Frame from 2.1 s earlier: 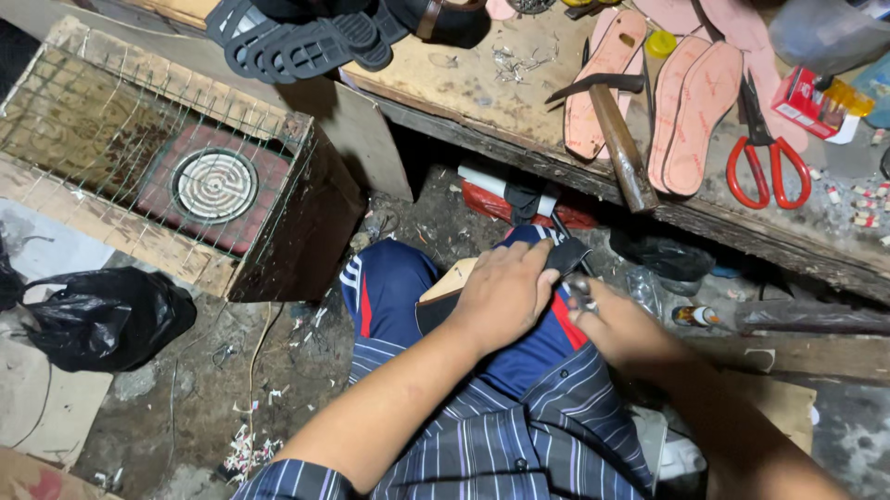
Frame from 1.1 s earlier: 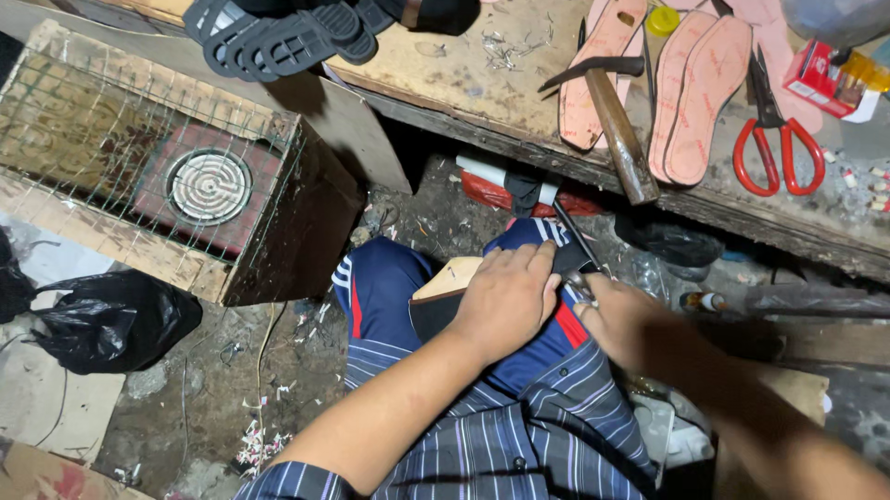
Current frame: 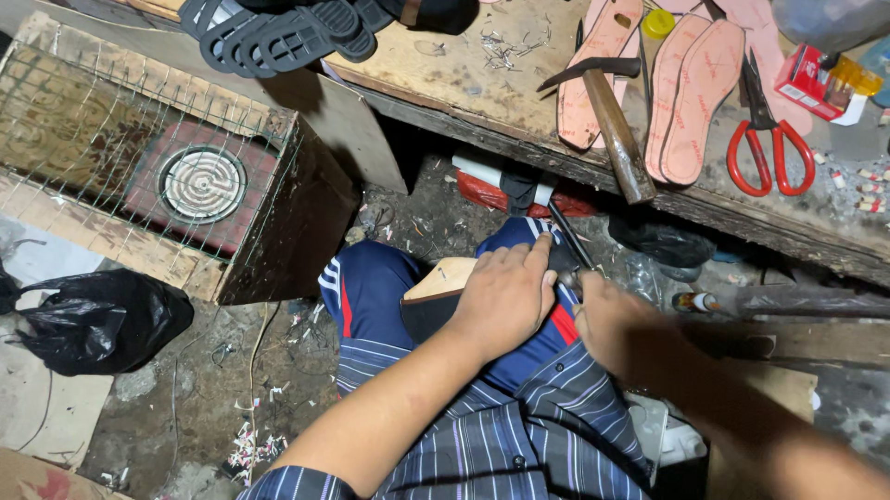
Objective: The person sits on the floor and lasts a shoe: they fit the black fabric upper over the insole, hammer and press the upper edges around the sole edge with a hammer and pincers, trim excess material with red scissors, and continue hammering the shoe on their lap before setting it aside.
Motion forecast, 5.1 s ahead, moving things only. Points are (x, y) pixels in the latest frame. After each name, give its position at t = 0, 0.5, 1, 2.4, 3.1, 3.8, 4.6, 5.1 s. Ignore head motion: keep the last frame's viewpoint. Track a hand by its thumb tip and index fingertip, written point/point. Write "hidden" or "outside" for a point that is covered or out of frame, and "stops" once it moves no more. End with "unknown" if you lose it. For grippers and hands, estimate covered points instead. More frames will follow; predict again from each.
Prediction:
black shoe on a wooden last: (470, 286) (446, 299) (433, 289) (395, 271) (395, 264) (385, 253) (353, 261) (346, 275)
metal pincers: (573, 283) (565, 296) (538, 286) (505, 294) (499, 280) (485, 272) (455, 292) (458, 409)
left hand: (550, 278)/(545, 235) (532, 291)/(526, 264) (514, 276)/(505, 265) (467, 275)/(469, 250) (459, 261)/(463, 239) (447, 245)/(451, 229) (408, 256)/(416, 253) (398, 282)/(401, 259)
right hand: (583, 311)/(589, 289) (561, 322)/(564, 301) (538, 311)/(544, 289) (498, 308)/(507, 301) (488, 295)/(504, 284) (468, 283)/(486, 278) (407, 322)/(426, 322) (404, 324)/(418, 315)

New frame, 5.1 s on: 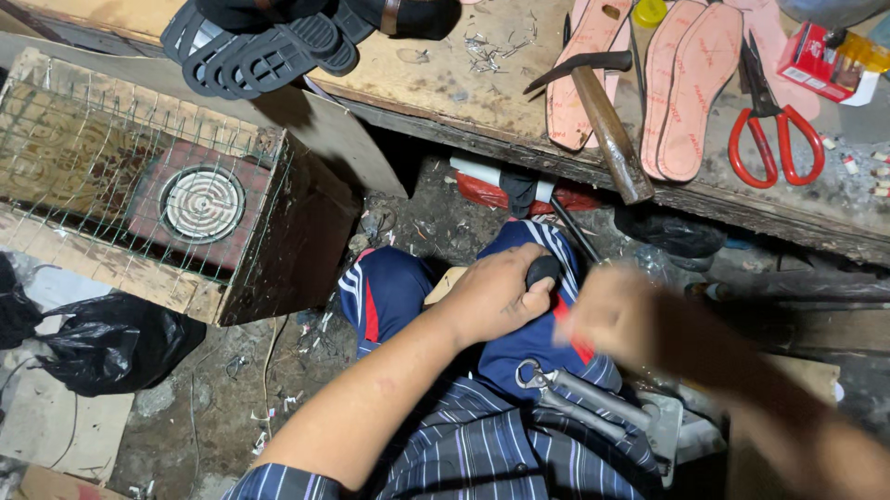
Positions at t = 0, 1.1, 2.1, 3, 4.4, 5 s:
black shoe on a wooden last: (484, 285) (455, 340) (470, 363) (462, 371) (468, 481) (448, 466)
hammer with wooden handle: (602, 118) (515, 296) (529, 304) (536, 298) (690, 489) outside
left hand: (546, 290)/(541, 266) (436, 219)/(494, 252) (437, 218)/(514, 263) (449, 231)/(501, 285) outside/(519, 451) (527, 479)/(532, 430)
right hand: (565, 334)/(574, 324) (522, 336)/(546, 321) (551, 350)/(565, 343) (547, 353)/(565, 370) outside/(699, 457) outside/(676, 493)

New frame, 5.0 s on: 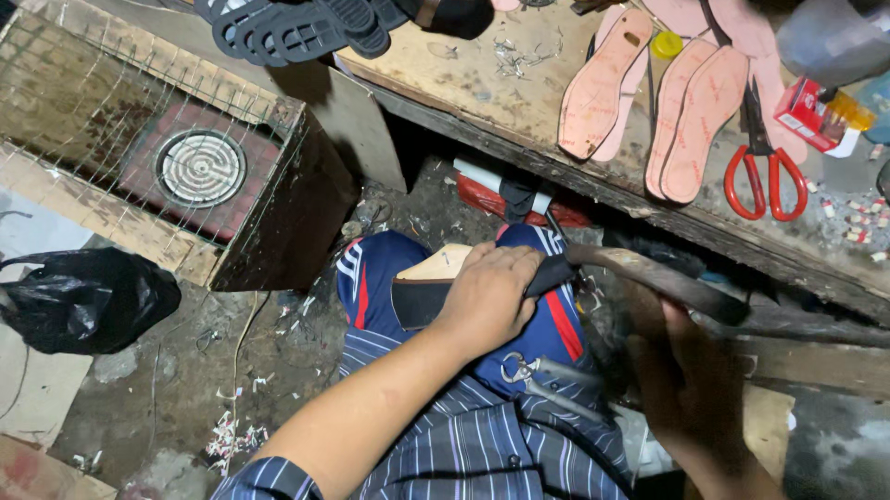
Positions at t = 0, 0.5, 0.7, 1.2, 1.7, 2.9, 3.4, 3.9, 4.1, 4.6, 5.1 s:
black shoe on a wooden last: (466, 287) (394, 263) (348, 262) (372, 257) (197, 253) (179, 181) (176, 181) (179, 190) (173, 200) (190, 196) (200, 186)
hammer with wooden handle: (651, 319) (660, 262) (696, 175) (694, 159) (594, 329) hidden hidden (509, 215) (539, 239) (585, 210) (599, 218)
left hand: (529, 301)/(539, 257) (402, 243)/(404, 193) (338, 222)/(346, 180) (367, 249)/(370, 195) (218, 264)/(146, 230) (212, 163)/(205, 117) (206, 167)/(200, 122) (234, 169)/(223, 127) (234, 177)/(222, 136) (250, 173)/(232, 131) (254, 166)/(226, 123)
right hand: (636, 335)/(646, 290) (648, 289)/(654, 259) (665, 184)/(665, 180) (663, 159)/(671, 142) (560, 321)/(569, 307) unknown

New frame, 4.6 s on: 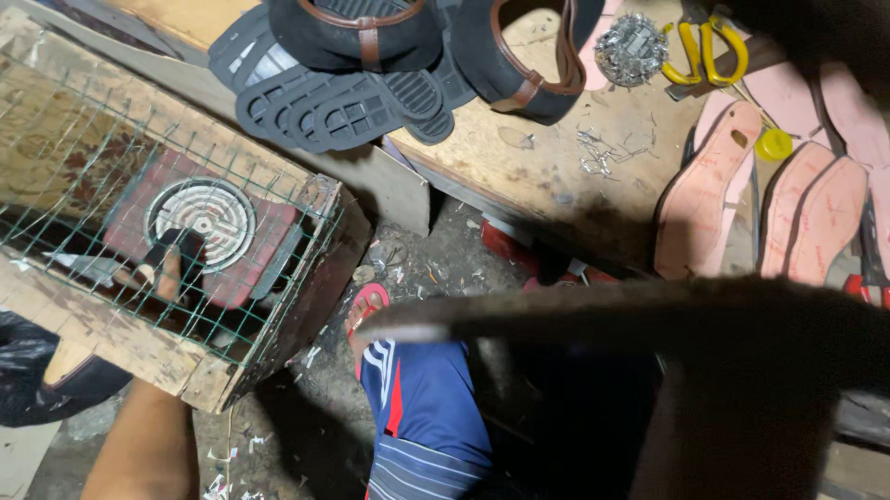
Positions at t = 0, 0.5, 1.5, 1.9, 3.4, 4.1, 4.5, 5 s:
black shoe on a wooden last: (114, 326) (131, 311) outside (622, 447) (644, 482) outside outside outside
hammer with wooden handle: (737, 410) (747, 409) outside outside outside outside outside outside
left hand: (214, 275)/(187, 217) (220, 267)/(178, 209) outside (631, 463)/(618, 422) (648, 496)/(631, 440) outside/(666, 486) outside/(674, 477) outside
right hand: (554, 401)/(564, 376) (553, 425)/(558, 399) outside (775, 482)/(760, 482) outside outside outside outside

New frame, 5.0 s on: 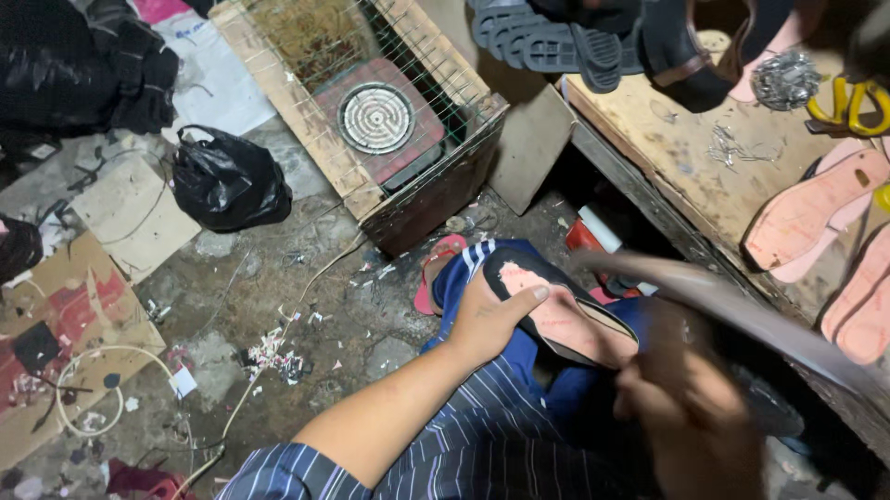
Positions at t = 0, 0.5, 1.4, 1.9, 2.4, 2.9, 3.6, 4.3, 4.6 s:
black shoe on a wooden last: (559, 308) (543, 305) (540, 310) (504, 320) (510, 327) (591, 356) (557, 412) (555, 420) (571, 396)
hammer with wooden handle: (667, 354) (716, 398) (605, 390) (825, 287) (858, 345) stops
left hand: (541, 291)/(540, 279) (528, 283)/(522, 270) (528, 289)/(515, 277) (517, 349)/(518, 291) (522, 334)/(511, 277) (512, 312)/(531, 333) (541, 415)/(576, 368) (546, 422)/(567, 392) (558, 415)/(560, 369)
right hand: (642, 376)/(646, 345) (584, 335)/(587, 335) (559, 391)/(577, 357) (794, 327)/(849, 318) (759, 367)/(785, 359) (608, 442)/(622, 401) (634, 411)/(652, 376) (643, 386)/(648, 348) (624, 374)/(596, 349)

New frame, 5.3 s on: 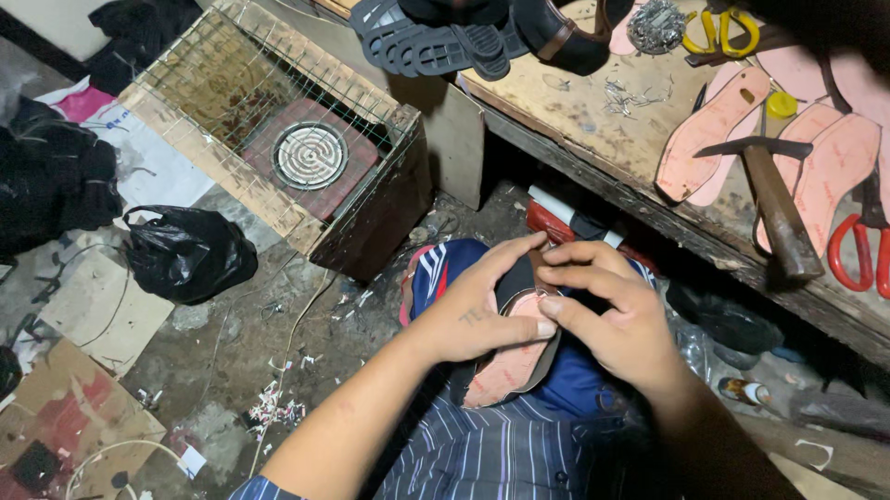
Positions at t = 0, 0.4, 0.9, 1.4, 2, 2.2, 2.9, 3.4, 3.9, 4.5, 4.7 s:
black shoe on a wooden last: (515, 333) (518, 330) (477, 256) (517, 293) (516, 325) (517, 320) (501, 191) (504, 192) (525, 216) (551, 218) (573, 226)
metal pincers: (612, 406) (636, 405) (649, 405) (577, 363) (606, 397) (607, 395) (546, 225) (548, 206) (588, 283) (600, 269) (611, 265)
left hand: (544, 332)/(541, 233) (549, 335)/(540, 246) (507, 291)/(469, 199) (528, 324)/(513, 239) (549, 360)/(555, 296) (551, 362)/(567, 300) (519, 217)/(497, 136) (517, 207)/(488, 133) (537, 254)/(529, 165) (556, 252)/(547, 164) (570, 263)/(558, 171)
right hand: (556, 307)/(551, 280) (567, 290)/(565, 275) (645, 424)/(649, 411) (585, 407)/(557, 331) (640, 451)/(613, 408) (627, 440)/(598, 410) (535, 257)/(547, 229) (524, 228)/(545, 205) (579, 299)/(554, 279) (589, 299)/(584, 272) (600, 302)/(607, 261)

